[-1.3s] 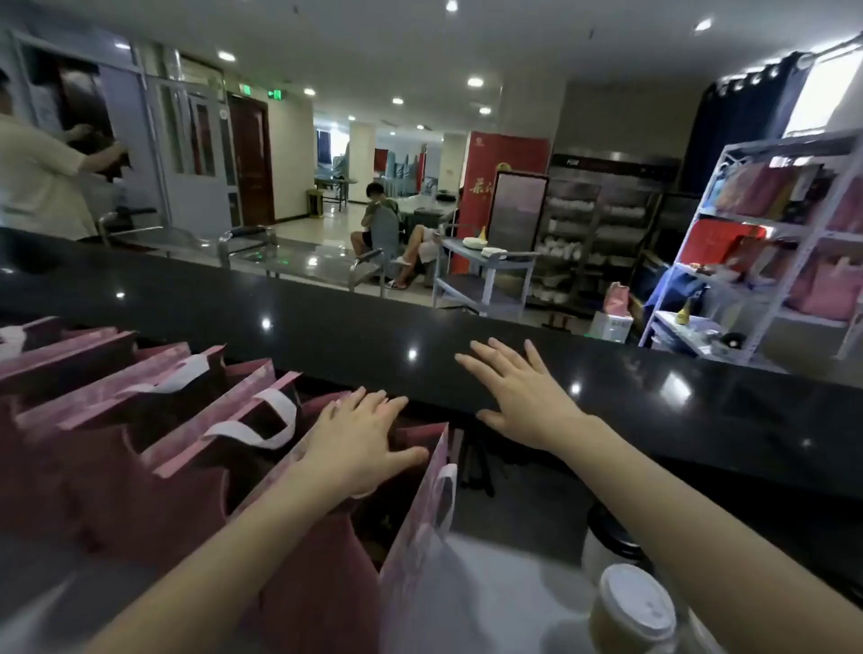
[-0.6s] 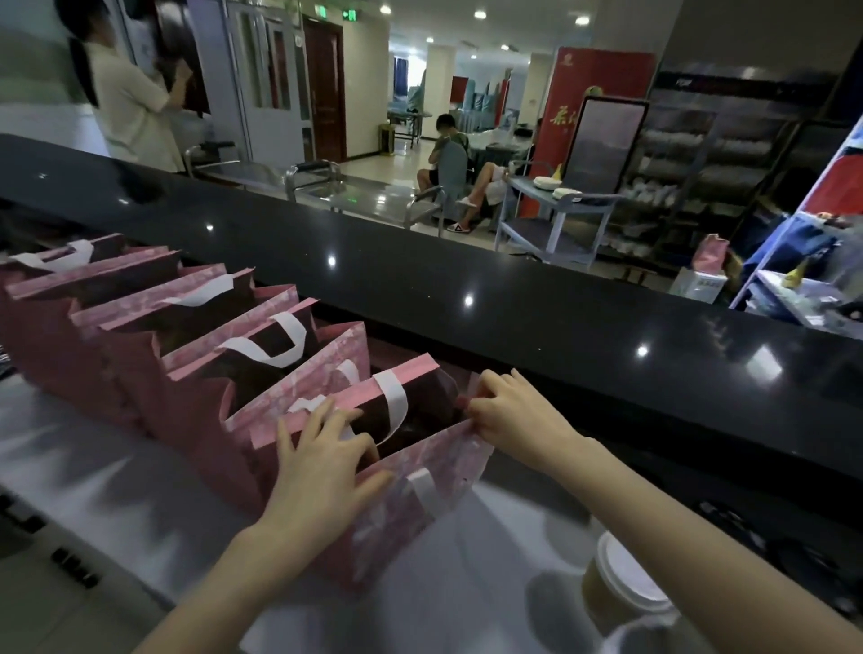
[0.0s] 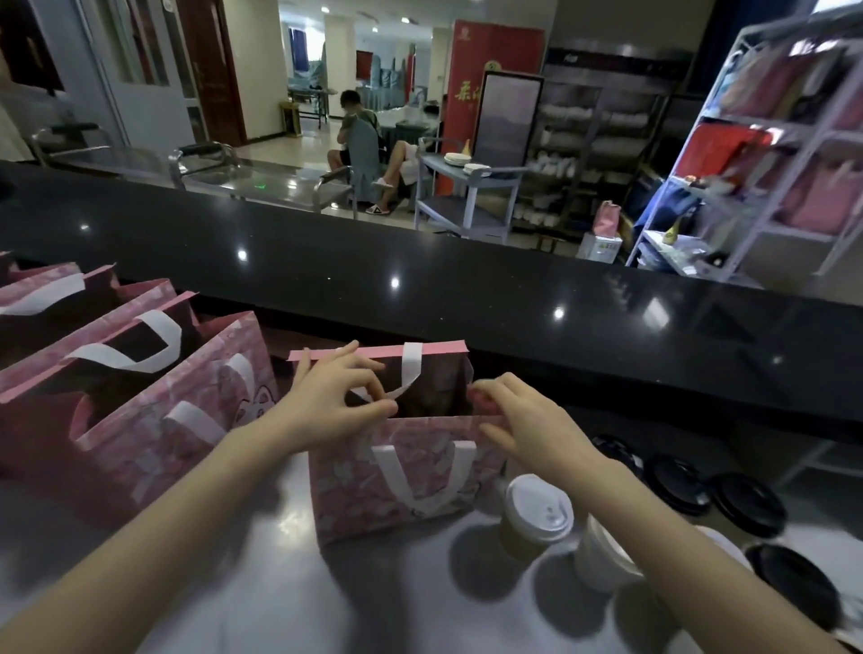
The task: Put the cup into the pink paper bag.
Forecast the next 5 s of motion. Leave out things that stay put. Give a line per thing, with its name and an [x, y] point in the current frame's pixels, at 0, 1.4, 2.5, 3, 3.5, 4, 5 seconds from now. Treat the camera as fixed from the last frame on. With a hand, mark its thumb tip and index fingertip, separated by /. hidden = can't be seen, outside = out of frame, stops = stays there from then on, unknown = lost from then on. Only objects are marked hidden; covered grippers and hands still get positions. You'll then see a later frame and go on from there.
pink paper bag with white handles: [398, 452] [396, 472] [413, 473] [408, 472] [418, 465] [418, 478] [420, 475]
brown cup with white lid: [535, 516] [423, 475] [369, 492] [367, 499] [427, 496] stops
white cup with black lid: [532, 445] [532, 445] [532, 445] [532, 445] [532, 445] [537, 450] [509, 380]
left hand: [394, 404]/[382, 408] [396, 513]/[385, 385] [373, 529]/[378, 388] [374, 501]/[386, 373] [409, 478]/[431, 377] [457, 464]/[445, 391] [459, 514]/[434, 382]
right hand: [477, 421]/[470, 391] [432, 498]/[404, 421] [388, 506]/[358, 449] [381, 511]/[349, 470] [484, 496]/[473, 443] [543, 455]/[542, 400] [523, 411]/[489, 323]

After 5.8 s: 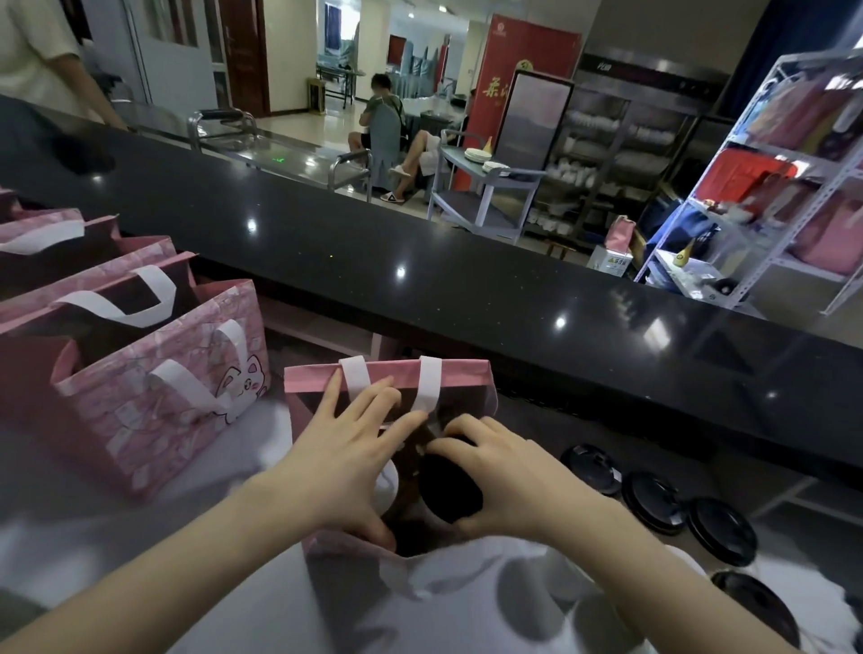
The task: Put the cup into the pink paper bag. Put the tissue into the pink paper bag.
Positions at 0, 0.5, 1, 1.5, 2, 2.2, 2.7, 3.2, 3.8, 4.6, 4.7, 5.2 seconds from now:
pink paper bag with white handles: [394, 465] [399, 466] [396, 462] [395, 455] [400, 458] [400, 461] [394, 461] [418, 452] [388, 440] stops
white cup with black lid: [449, 483] [410, 456] [412, 447] [402, 435] [412, 463] [416, 464] [437, 452] stops
white tissue: hidden hidden hidden hidden hidden hidden hidden hidden hidden [803, 600] [799, 602] [835, 595]
left hand: [402, 532]/[427, 398] [396, 504]/[419, 384] [390, 498]/[403, 374] [378, 481]/[389, 373] [382, 487]/[397, 367] [384, 487]/[397, 367] [385, 444]/[392, 362] [374, 434]/[390, 382] [599, 469]/[621, 454] [796, 564]/[791, 551] [794, 564]/[794, 557] [837, 579]/[836, 564]
right hand: [442, 518]/[420, 443] [421, 476]/[405, 416] [419, 466]/[405, 408] [404, 456]/[394, 398] [411, 479]/[401, 420] [418, 480]/[406, 426] [412, 436]/[431, 413] [468, 467]/[493, 436] [761, 533]/[754, 528] [821, 592]/[824, 565] [814, 589]/[813, 567] [843, 589]/[837, 561]

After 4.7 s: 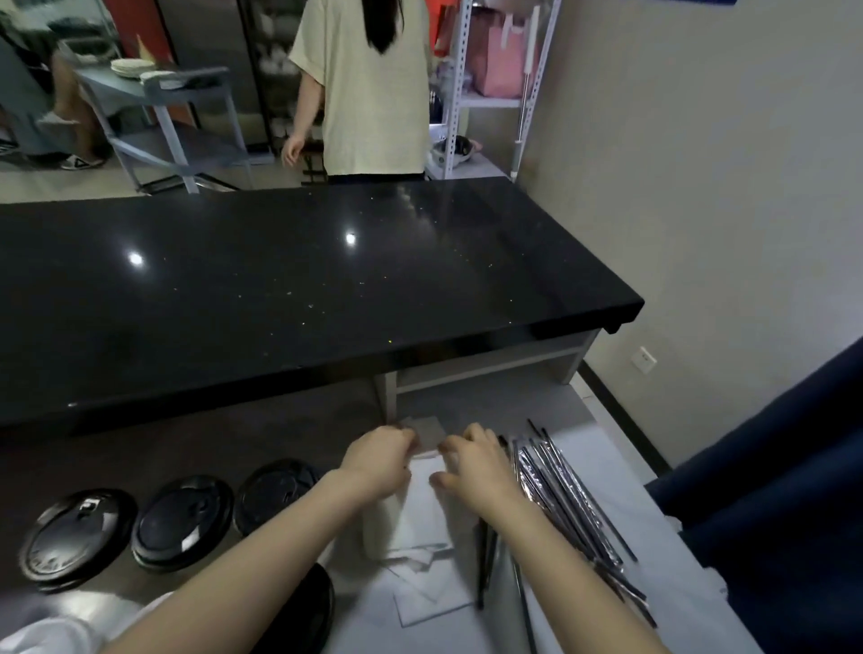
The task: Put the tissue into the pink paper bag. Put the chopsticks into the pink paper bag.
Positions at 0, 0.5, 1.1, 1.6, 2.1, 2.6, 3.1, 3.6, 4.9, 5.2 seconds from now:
white tissue: [419, 496] [423, 487] [270, 447] outside outside outside outside hidden hidden hidden
dark wrapped chopsticks: hidden hidden hidden hidden hidden hidden hidden hidden [543, 494] [475, 464]
left hand: [406, 462]/[415, 448] [421, 469]/[418, 453] [235, 451]/[226, 434] unknown
right hand: [429, 475]/[439, 444] [433, 472]/[431, 441] [279, 451]/[273, 446] outside outside outside outside [183, 484]/[187, 473] [557, 518]/[551, 507] [492, 488]/[484, 471]

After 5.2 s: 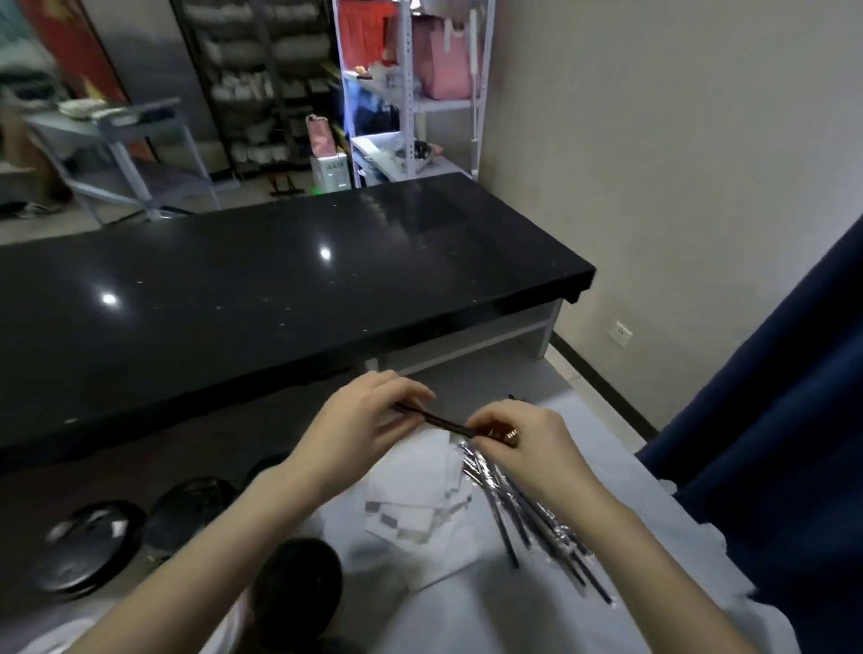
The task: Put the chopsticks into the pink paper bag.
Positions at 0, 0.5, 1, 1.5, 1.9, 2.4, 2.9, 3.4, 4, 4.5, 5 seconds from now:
dark wrapped chopsticks: [453, 426] outside outside outside hidden hidden hidden hidden hidden hidden hidden
left hand: [421, 421]/[432, 402] outside outside outside outside outside outside outside outside outside outside
right hand: [472, 446]/[462, 432] outside outside outside outside outside outside outside outside outside outside

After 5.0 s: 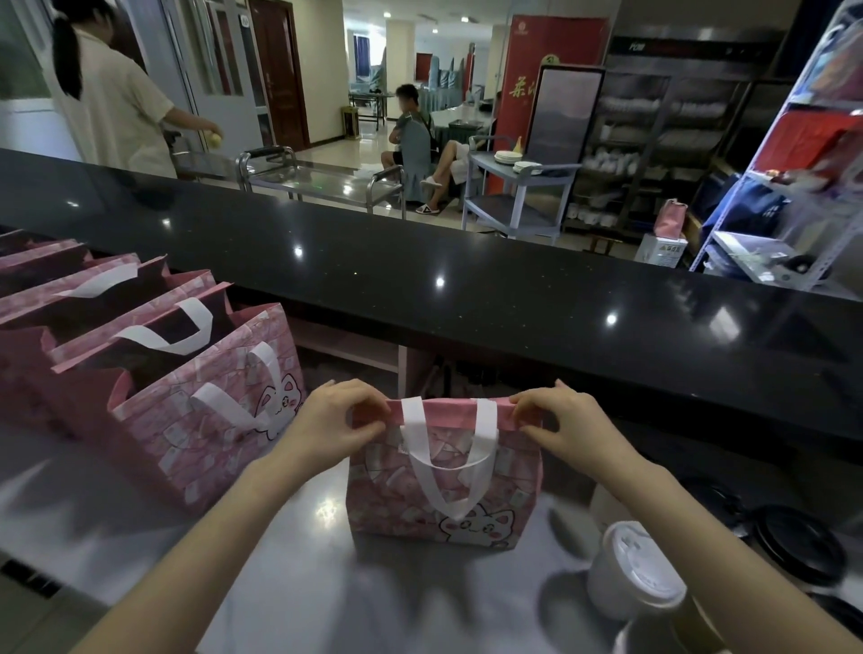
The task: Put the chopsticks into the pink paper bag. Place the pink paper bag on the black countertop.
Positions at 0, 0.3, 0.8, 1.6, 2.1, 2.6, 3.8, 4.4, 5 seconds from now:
pink paper bag with white handles: [445, 472] [447, 471] [447, 479] [447, 485] [446, 483] [446, 474] [434, 501] [477, 431] [563, 288]
left hand: [379, 427]/[385, 415] [388, 416]/[390, 401] [379, 415]/[401, 393] [443, 414]/[446, 405] [445, 410]/[438, 398] [374, 422]/[388, 412] [357, 634]/[357, 535] [396, 591]/[377, 489] [512, 328]/[514, 264]
right hand: [522, 430]/[515, 419] [516, 412]/[502, 394] [519, 415]/[499, 405] [466, 413]/[455, 406] [460, 407]/[460, 402] [522, 394]/[501, 397] outside/[467, 555] [487, 652]/[527, 522] [569, 342]/[600, 271]

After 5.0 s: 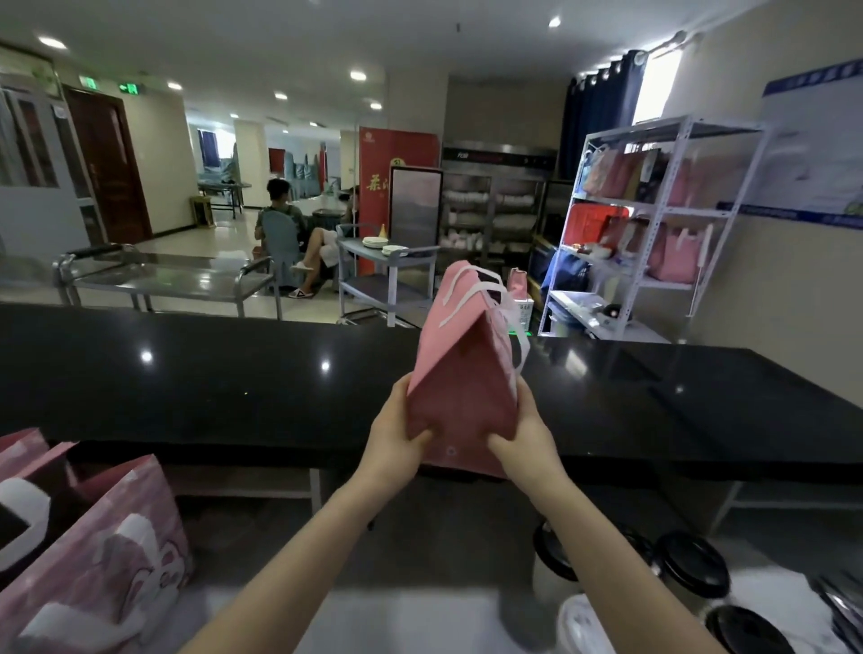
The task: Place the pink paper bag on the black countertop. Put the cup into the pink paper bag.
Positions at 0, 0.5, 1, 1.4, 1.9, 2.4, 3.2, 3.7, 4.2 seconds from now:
pink paper bag with white handles: [462, 373] [464, 348] [457, 346] stops
pink paper bag with white handles: [81, 560] [81, 560] [81, 560] [81, 560] [34, 620] [102, 609] [415, 595] [429, 601] [429, 601]
white cup with white lid: [583, 628] [583, 628] [583, 628] [583, 628] [583, 628] [583, 628] [583, 628] [583, 628] [599, 604]
left hand: [435, 433]/[426, 371] [437, 399]/[425, 349] [373, 432]/[363, 388] [141, 582]/[142, 546] outside outside [360, 609]/[366, 604] [365, 543]/[363, 514] [412, 636]/[394, 510]
right hand: [490, 436]/[501, 366] [484, 397]/[493, 347] [463, 420]/[465, 374] [288, 509]/[263, 474] [115, 511]/[73, 489] [174, 506]/[158, 503] [497, 543]/[483, 536] [570, 609]/[557, 549] [610, 641]/[575, 541]

